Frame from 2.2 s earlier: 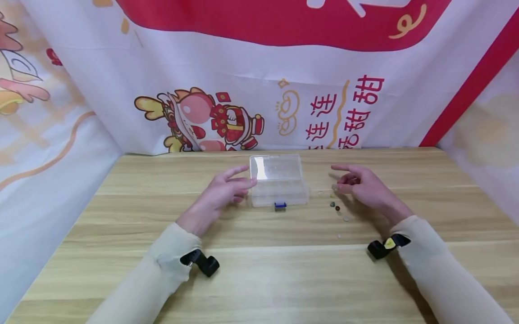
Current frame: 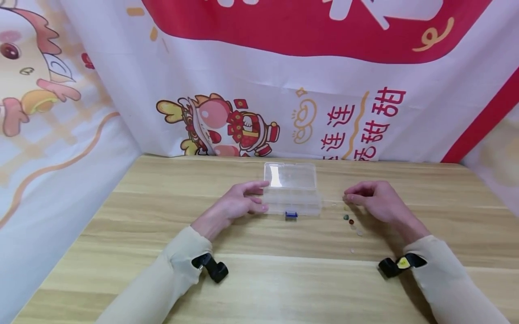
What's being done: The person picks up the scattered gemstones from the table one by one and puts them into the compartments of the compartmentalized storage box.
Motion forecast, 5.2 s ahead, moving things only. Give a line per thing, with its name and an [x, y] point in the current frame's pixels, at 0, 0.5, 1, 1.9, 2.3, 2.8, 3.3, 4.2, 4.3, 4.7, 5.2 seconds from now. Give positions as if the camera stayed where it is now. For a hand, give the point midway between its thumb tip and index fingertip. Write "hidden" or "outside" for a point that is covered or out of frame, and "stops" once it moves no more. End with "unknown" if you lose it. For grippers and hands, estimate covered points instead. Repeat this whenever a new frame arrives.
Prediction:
pale translucent gemstone: [345, 197] [331, 188] [323, 190] [317, 193] [316, 194] [316, 194] [315, 193] [317, 194] [317, 195] hidden hidden
right hand: [339, 194] [326, 187] [320, 188] [315, 191] [313, 192] [313, 192] [313, 193] [314, 193] [315, 193] [330, 191] [339, 202]

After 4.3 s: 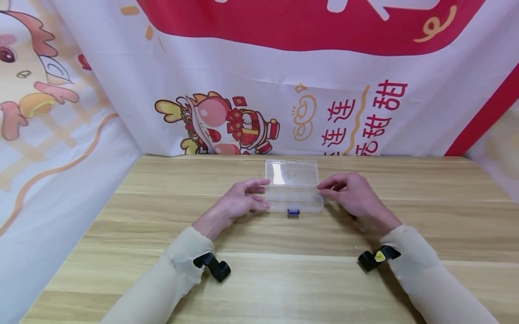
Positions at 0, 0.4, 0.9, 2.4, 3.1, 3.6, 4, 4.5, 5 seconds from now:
yellow gemstone: hidden hidden [348, 204] [347, 204] [345, 201] [341, 197] [337, 192] [332, 188] [325, 189]
right hand: [316, 190] [331, 188] [341, 199] [342, 203] [340, 201] [336, 197] [333, 192] [327, 189] [321, 190]

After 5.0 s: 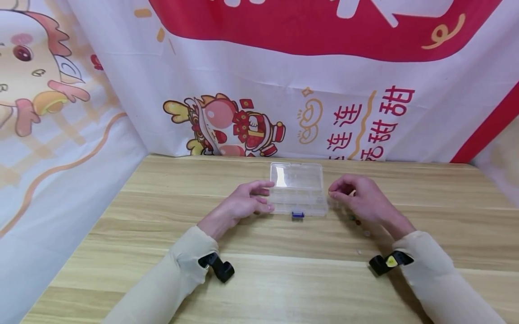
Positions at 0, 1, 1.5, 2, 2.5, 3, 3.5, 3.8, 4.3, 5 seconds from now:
yellow gemstone: [330, 193] [315, 190] [311, 192] [310, 194] stops
right hand: [326, 193] [311, 191] [307, 193] [306, 195] [306, 195] [306, 195] [306, 195] [307, 195] [306, 195] [328, 191]

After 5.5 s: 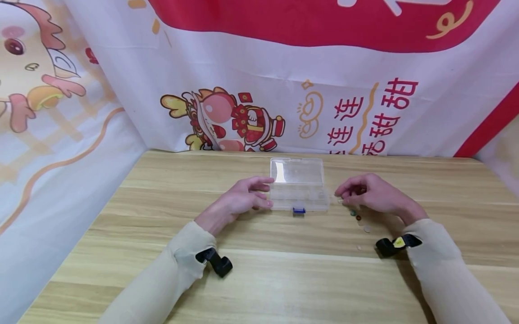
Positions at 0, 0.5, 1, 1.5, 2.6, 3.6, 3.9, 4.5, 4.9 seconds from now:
white gemstone: [339, 200] [339, 201] [340, 202] [340, 201] [323, 184] [303, 190] [300, 192] stops
right hand: [335, 197] [335, 202] [335, 203] [335, 201] [318, 184] [300, 191] stops

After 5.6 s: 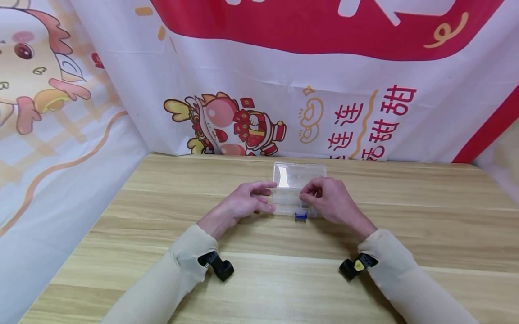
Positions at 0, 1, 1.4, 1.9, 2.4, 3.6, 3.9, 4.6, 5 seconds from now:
green gemstone: [353, 217] [353, 217] [353, 217] [353, 217] [354, 218] [342, 198] [337, 195] [323, 190] [318, 190]
right hand: [298, 197] [314, 188] [332, 189] [347, 210] [347, 215] [337, 198] [331, 196] [319, 191] [315, 190]

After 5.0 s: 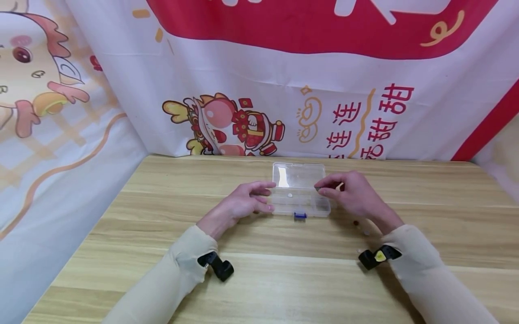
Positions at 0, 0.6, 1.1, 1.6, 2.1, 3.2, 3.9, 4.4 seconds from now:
green gemstone: [317, 189] [308, 189] [292, 190] [283, 191] [281, 192] [281, 193] [281, 194] [281, 197]
right hand: [314, 190] [305, 190] [289, 191] [279, 193] [277, 193] [277, 195] [278, 194] [285, 188]

